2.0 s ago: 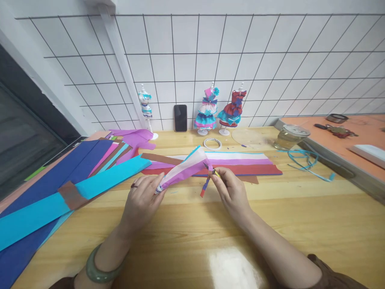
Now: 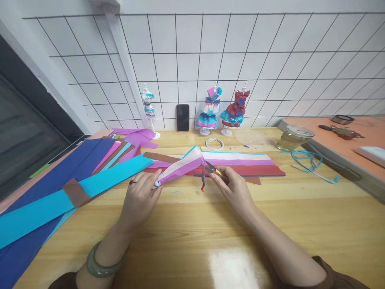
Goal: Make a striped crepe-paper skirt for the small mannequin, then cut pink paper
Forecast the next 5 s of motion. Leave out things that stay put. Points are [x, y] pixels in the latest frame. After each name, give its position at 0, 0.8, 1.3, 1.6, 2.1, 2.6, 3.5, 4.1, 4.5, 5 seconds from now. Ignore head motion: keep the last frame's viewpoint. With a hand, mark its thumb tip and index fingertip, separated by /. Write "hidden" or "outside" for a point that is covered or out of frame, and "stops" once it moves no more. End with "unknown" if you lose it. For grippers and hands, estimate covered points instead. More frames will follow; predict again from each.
small mannequin with striped crepe-paper skirt: [165, 177] [173, 186] [172, 188] [168, 181] [168, 182] [168, 182] [169, 183] [171, 186] [173, 187] [174, 188]
small thread snips: [214, 169] [225, 166] [224, 166] [221, 169] [212, 168] [212, 167] [213, 166] [216, 169] stops
thin multicolored paper trimming: [203, 180] [210, 193] [217, 194] [206, 177] hidden hidden hidden hidden [208, 175] [210, 177]
left hand: [161, 184]/[163, 170] [171, 194]/[173, 174] [170, 198]/[168, 173] [168, 192]/[160, 168] [170, 192]/[162, 172] [170, 192]/[162, 170] [170, 193]/[162, 171] [172, 197]/[165, 172] [173, 199]/[168, 173] [175, 200]/[169, 173]
right hand: [213, 175]/[212, 172] [216, 169]/[216, 174] [215, 171]/[212, 171] [225, 166]/[219, 173] [217, 171]/[216, 181] [217, 170]/[217, 179] [219, 170]/[217, 178] [215, 174]/[214, 174] stops

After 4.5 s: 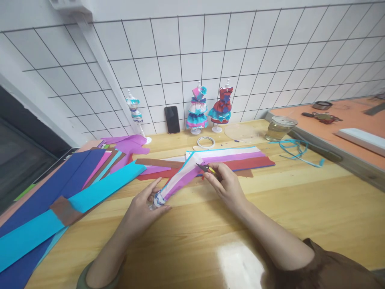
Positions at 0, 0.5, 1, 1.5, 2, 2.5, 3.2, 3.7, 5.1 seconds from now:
left hand: [167, 204]/[160, 178] [169, 204]/[162, 178] [171, 205]/[164, 179] [170, 203]/[163, 178] [167, 199]/[159, 176] [165, 195]/[154, 173] [163, 192]/[155, 173] [166, 195]/[159, 175] [168, 197]/[161, 178]

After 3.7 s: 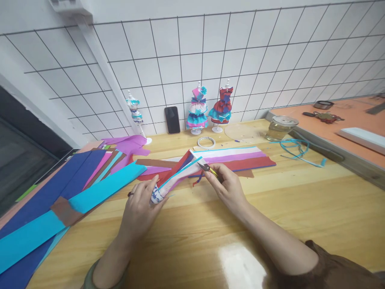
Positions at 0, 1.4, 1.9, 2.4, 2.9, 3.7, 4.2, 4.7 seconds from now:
small mannequin with striped crepe-paper skirt: [164, 187] [166, 189] [166, 189] [167, 189] [162, 188] [168, 211] [161, 209] [152, 182]
small thread snips: [208, 169] [209, 169] [208, 167] [208, 167] [222, 155] [216, 169] [211, 172] [204, 176]
left hand: [166, 196]/[159, 176] [168, 197]/[161, 178] [168, 197]/[161, 178] [169, 197]/[162, 177] [166, 197]/[156, 175] [171, 217]/[175, 194] [140, 193]/[168, 192] [147, 194]/[147, 193]
right hand: [207, 174]/[204, 172] [207, 174]/[205, 172] [208, 173]/[208, 174] [208, 172]/[209, 176] [225, 158]/[219, 163] [209, 170]/[209, 176] [204, 172]/[211, 182] [196, 179]/[204, 190]

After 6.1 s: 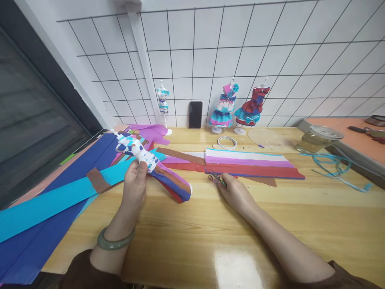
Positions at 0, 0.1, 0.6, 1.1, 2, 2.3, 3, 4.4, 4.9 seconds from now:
small mannequin with striped crepe-paper skirt: [152, 165] [152, 164] [153, 166] [152, 169] [157, 171] [158, 171] [157, 173] [159, 175] [165, 182]
small thread snips: [221, 180] [226, 180] [251, 150] [263, 141] [273, 133] [262, 143] [264, 139] [281, 191] [284, 192]
thin multicolored paper trimming: [211, 177] [215, 179] [237, 160] [242, 154] [251, 144] stops
left hand: [144, 161]/[149, 156] [143, 160]/[149, 156] [141, 158]/[150, 156] [139, 158]/[151, 155] [144, 157]/[154, 154] [147, 158]/[157, 156] [147, 159]/[156, 155] [149, 160]/[158, 157] [158, 167]/[171, 167]
right hand: [215, 182]/[220, 186] [216, 179]/[224, 183] [239, 156]/[241, 157] [261, 147]/[262, 144] [267, 141]/[269, 140] [257, 149]/[261, 149] [255, 144]/[259, 142] [266, 189]/[266, 184] [160, 183]/[166, 165]

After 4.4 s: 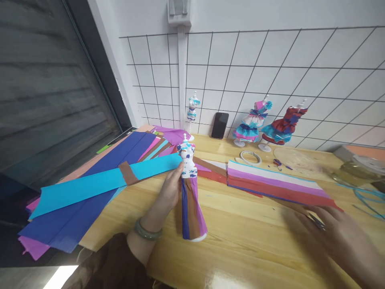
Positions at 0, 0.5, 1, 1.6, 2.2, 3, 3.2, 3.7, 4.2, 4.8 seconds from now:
small mannequin with striped crepe-paper skirt: [190, 179] [197, 187] [203, 181] [224, 160] [223, 161] stops
long turquoise crepe-paper sheet: [117, 178] [117, 178] [117, 178] [117, 178] [117, 178] [117, 178] [117, 178] [117, 178] [117, 178] [125, 174]
short brown crepe-paper scrap: [128, 173] [128, 173] [128, 173] [128, 173] [128, 173] [128, 173] [128, 173] [128, 173] [128, 173] [137, 169]
left hand: [183, 163]/[189, 161] [192, 171]/[201, 173] [202, 180]/[206, 174] [193, 171]/[196, 165] [198, 178]/[196, 170] [203, 181]/[199, 172] [200, 180]/[196, 170] [196, 179]/[193, 169] [167, 174]/[165, 161] [139, 167]/[141, 164]
right hand: [299, 215]/[298, 209] [196, 187]/[196, 170] [203, 178]/[204, 164] [224, 165]/[228, 146] [224, 166]/[219, 157] [221, 168]/[217, 158] [221, 169]/[217, 157] [222, 168]/[222, 152] [229, 166]/[233, 145] [303, 141]/[318, 129]

